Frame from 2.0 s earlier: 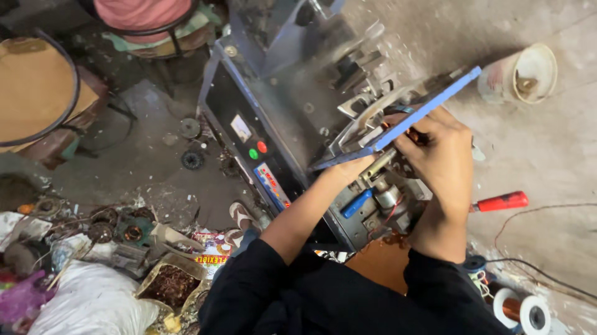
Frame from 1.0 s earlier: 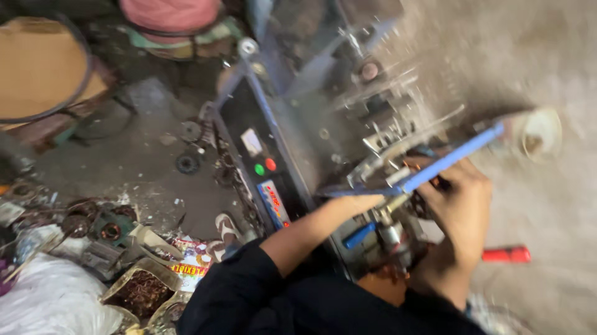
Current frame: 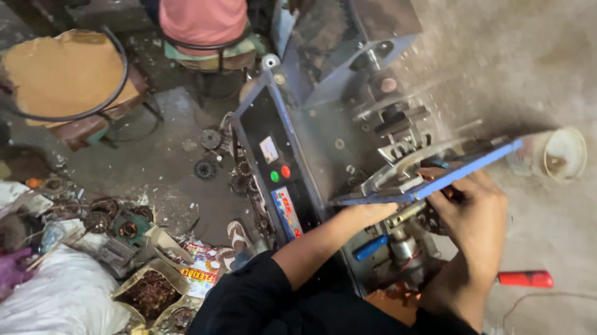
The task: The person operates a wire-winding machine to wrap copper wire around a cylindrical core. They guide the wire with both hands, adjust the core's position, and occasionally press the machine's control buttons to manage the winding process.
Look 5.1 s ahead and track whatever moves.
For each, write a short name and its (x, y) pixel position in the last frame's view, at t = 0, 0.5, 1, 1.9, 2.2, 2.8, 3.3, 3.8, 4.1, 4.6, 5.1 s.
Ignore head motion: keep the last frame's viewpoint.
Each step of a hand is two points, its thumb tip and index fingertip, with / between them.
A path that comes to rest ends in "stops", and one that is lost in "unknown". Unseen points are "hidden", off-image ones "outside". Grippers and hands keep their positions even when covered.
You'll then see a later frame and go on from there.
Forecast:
perforated metal winding arm: (392, 98) (392, 98) (392, 98) (392, 98) (392, 98) (392, 98) (392, 98) (392, 98) (392, 98) (392, 98) (405, 90)
left hand: (405, 195)/(415, 181) (397, 197)/(412, 174) (400, 194)/(401, 188) (384, 196)/(403, 169) (386, 194)/(408, 170) (401, 185)/(413, 173) (401, 184)/(410, 167) (400, 190)/(410, 181) (398, 206)/(411, 200) (312, 139)/(319, 134) (360, 92)/(367, 88)

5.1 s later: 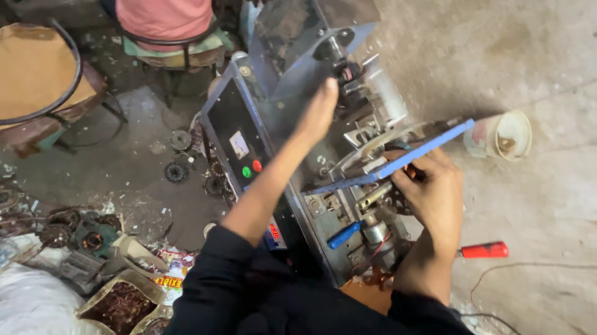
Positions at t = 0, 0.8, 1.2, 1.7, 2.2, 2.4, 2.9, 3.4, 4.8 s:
stator core with copper windings: (407, 167) (409, 166) (414, 168) (405, 167) (408, 184) (402, 187) (399, 198) (391, 215) (399, 196)
perforated metal winding arm: (371, 74) (311, 91) stops
left hand: (327, 78)/(336, 74) (315, 125)/(293, 95) (373, 215)/(364, 173) (386, 195)/(375, 165) (392, 211)/(383, 173) (385, 211)/(389, 180) (376, 213)/(370, 181) (365, 220)/(370, 199) (375, 212)/(374, 182)
right hand: (392, 171)/(390, 149) (395, 166)/(395, 148) (397, 167)/(399, 149) (395, 167)/(399, 151) (398, 184)/(411, 170) (396, 190)/(415, 190) (387, 197)/(418, 192) (379, 211)/(418, 189) (388, 199)/(397, 191)

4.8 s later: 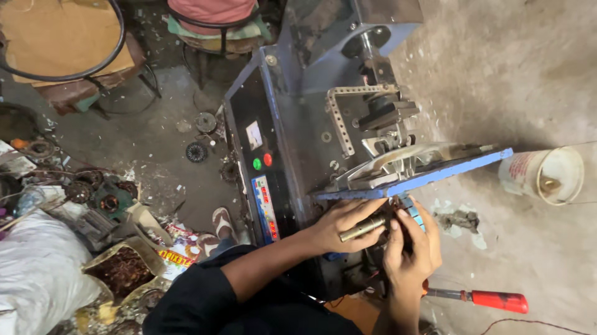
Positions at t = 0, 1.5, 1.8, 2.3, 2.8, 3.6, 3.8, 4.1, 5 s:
stator core with copper windings: (407, 216) (425, 217) (424, 208) (424, 202) (428, 201) (414, 198) (413, 195) (414, 195) (417, 204)
left hand: (379, 229)/(383, 197) (377, 190)/(395, 191) (376, 186)/(388, 180) (377, 183)/(385, 177) (378, 183)/(388, 177) (256, 179)/(250, 166) (254, 179)/(254, 168) (251, 171)/(251, 159) outside
right hand: (394, 218)/(405, 211) (402, 210)/(409, 200) (396, 204)/(401, 194) (397, 200)/(404, 191) (400, 196)/(410, 190) (398, 191)/(409, 184) (398, 189)/(410, 182) (399, 189)/(410, 180) (400, 196)/(409, 194)

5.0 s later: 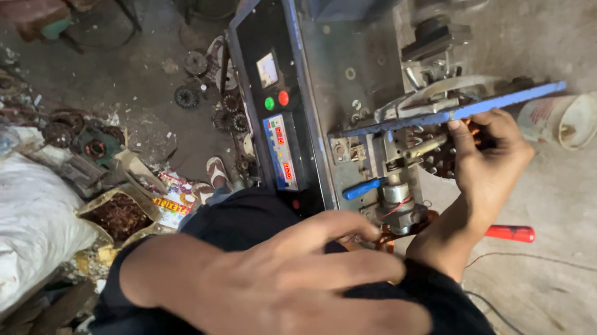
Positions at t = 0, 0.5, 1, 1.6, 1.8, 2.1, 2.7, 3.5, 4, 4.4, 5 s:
left hand: (362, 331)/(402, 323) (347, 334)/(382, 319) (392, 161)/(407, 150) (424, 117)/(435, 108) (429, 121)/(441, 115) (431, 122)/(442, 112) (428, 123)/(435, 113) (422, 127)/(430, 117) (421, 131)/(430, 120) (419, 132)/(428, 120) (406, 132)/(425, 120)
right hand: (454, 121)/(465, 117) (453, 124)/(465, 120) (459, 115)/(473, 108) stops

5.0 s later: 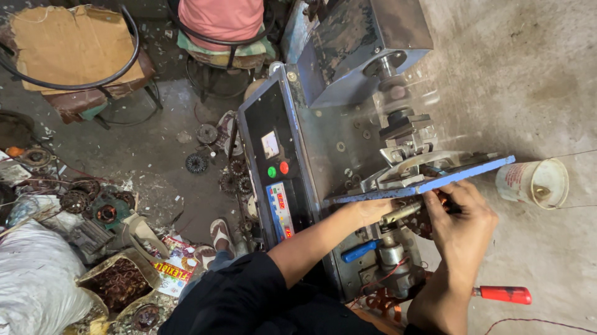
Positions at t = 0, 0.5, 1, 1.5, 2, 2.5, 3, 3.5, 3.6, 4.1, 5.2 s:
left hand: (394, 197)/(410, 186) (404, 194)/(414, 188) (407, 195)/(416, 183) (404, 192)/(414, 178) (396, 194)/(408, 175) (391, 197)/(405, 182) (395, 194)/(408, 180) (395, 202)/(409, 181) (396, 202)/(410, 183) (401, 200)/(411, 184) (393, 206)/(411, 188)

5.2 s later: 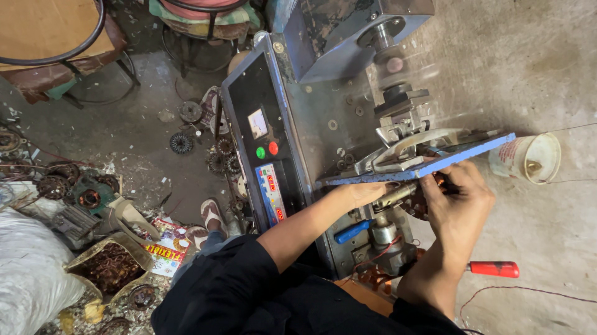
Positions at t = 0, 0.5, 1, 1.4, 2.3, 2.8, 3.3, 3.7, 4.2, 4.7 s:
perforated metal winding arm: (399, 77) (399, 77) (399, 77) (399, 77) (399, 77) (412, 68) (421, 62) (389, 81) (447, 76) (447, 76)
left hand: (386, 183)/(403, 164) (389, 166)/(398, 154) (383, 176)/(397, 161) (383, 179)/(396, 156) (382, 221)/(389, 213) (428, 81)/(435, 70) (440, 68)/(448, 36) (377, 31)/(379, 63) (368, 202)/(373, 197) (406, 199)/(398, 159)

